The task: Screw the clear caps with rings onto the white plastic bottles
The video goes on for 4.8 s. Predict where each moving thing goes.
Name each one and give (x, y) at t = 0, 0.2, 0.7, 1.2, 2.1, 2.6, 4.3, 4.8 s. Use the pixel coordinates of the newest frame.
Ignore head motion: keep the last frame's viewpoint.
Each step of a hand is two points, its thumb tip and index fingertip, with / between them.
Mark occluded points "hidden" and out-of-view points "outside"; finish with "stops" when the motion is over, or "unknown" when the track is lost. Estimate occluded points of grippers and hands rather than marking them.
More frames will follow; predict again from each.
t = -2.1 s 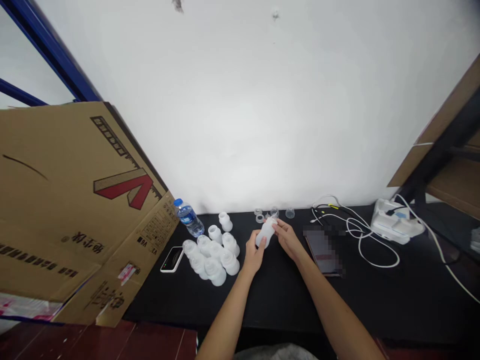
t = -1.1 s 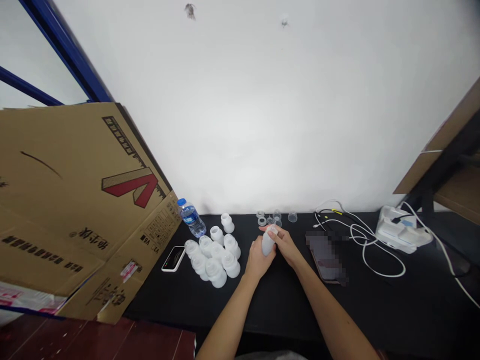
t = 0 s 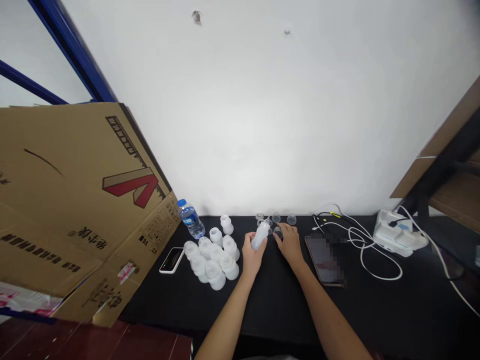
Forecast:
white plastic bottle: (259, 236) (261, 236) (265, 238) (266, 239) (269, 239) (271, 240) (244, 250) (240, 252)
clear dome cap: (277, 230) (278, 229) (278, 227) (278, 230) (278, 228) (277, 232) (242, 242) (238, 245)
left hand: (264, 238)/(258, 235) (266, 239)/(260, 235) (269, 242)/(264, 236) (268, 243)/(263, 239) (269, 245)/(269, 237) (270, 245)/(270, 235) unknown
right hand: (276, 231)/(276, 223) (279, 226)/(283, 222) (282, 223)/(281, 223) (281, 225)/(282, 232) (273, 227)/(271, 231) (272, 228)/(273, 232) (242, 254)/(246, 246) (258, 235)/(258, 233)

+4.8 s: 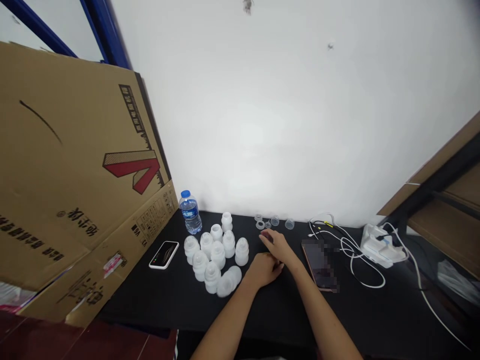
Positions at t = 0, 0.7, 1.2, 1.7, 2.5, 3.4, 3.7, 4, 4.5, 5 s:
white plastic bottle: (229, 281) (210, 298) (226, 270) stops
clear screw ring: (260, 225) (260, 225) (260, 225) (260, 225) (259, 227) (274, 245) (266, 243) (265, 242) (268, 243) (273, 245)
clear silicone nipple: (267, 232) (267, 232) (267, 232) (267, 232) hidden (276, 248) (278, 248) (276, 249) (275, 246) (274, 245)
left hand: (280, 266)/(279, 266) (282, 267)/(278, 269) (281, 265)/(277, 268) (280, 265)/(280, 265) (279, 265)/(277, 269) (274, 249)/(271, 236) (271, 244)/(266, 235) (268, 245)/(263, 234) (269, 247)/(269, 237) (274, 250)/(270, 240)
right hand: (261, 236)/(259, 234) (220, 302)/(215, 289) (226, 279)/(227, 262) (257, 252)/(255, 250) (263, 230)/(258, 229) (279, 250)/(276, 252) (282, 244)/(279, 240) (274, 252)/(276, 246) (277, 248)/(273, 241) (278, 248)/(274, 241)

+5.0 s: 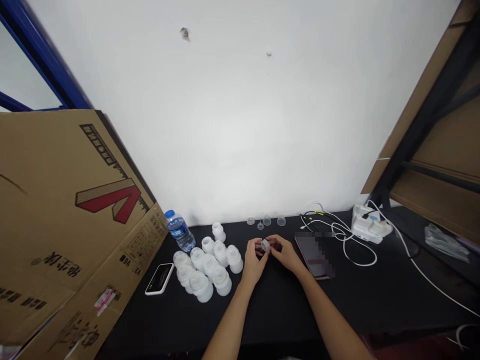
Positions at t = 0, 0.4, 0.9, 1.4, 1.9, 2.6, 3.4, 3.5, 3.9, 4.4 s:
left hand: (267, 250)/(262, 241) (269, 250)/(264, 243) (267, 248)/(263, 240) (264, 246)/(263, 257) stops

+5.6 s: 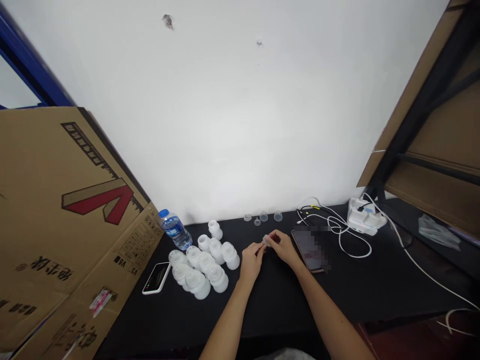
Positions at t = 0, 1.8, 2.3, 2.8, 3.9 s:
white plastic bottle: (215, 230) (215, 230) (215, 230) (228, 229) (268, 230)
clear screw ring: (267, 240) (259, 250) (259, 250) (259, 250) (251, 234)
clear silicone nipple: (266, 241) (258, 249) (258, 249) (258, 249) (249, 234)
right hand: (265, 237)/(268, 241) (260, 237)/(258, 238) (220, 224)/(215, 221) (233, 225)/(236, 224) (268, 224)/(272, 225)

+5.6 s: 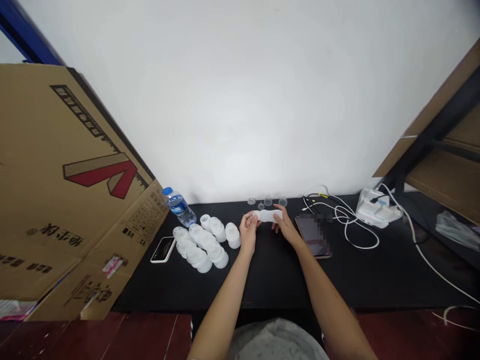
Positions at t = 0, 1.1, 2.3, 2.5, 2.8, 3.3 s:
right hand: (272, 215)/(273, 207) (276, 212)/(275, 225) (278, 210)/(275, 222) (272, 218)/(273, 209) (274, 212)/(273, 219) (275, 211)/(274, 220)

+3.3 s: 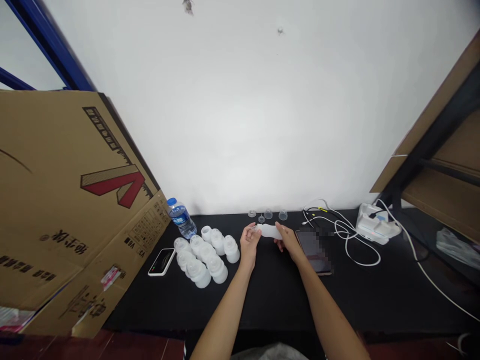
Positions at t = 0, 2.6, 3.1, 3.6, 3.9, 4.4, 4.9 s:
clear dome cap: (283, 215) (278, 220) (274, 225) (265, 230) (263, 229) (264, 228) (273, 226)
right hand: (275, 224)/(274, 233) (276, 223)/(276, 216) (273, 227)/(273, 219) (261, 231)/(261, 225) (258, 232)/(260, 226) (262, 228)/(261, 221) (270, 228)/(271, 220)

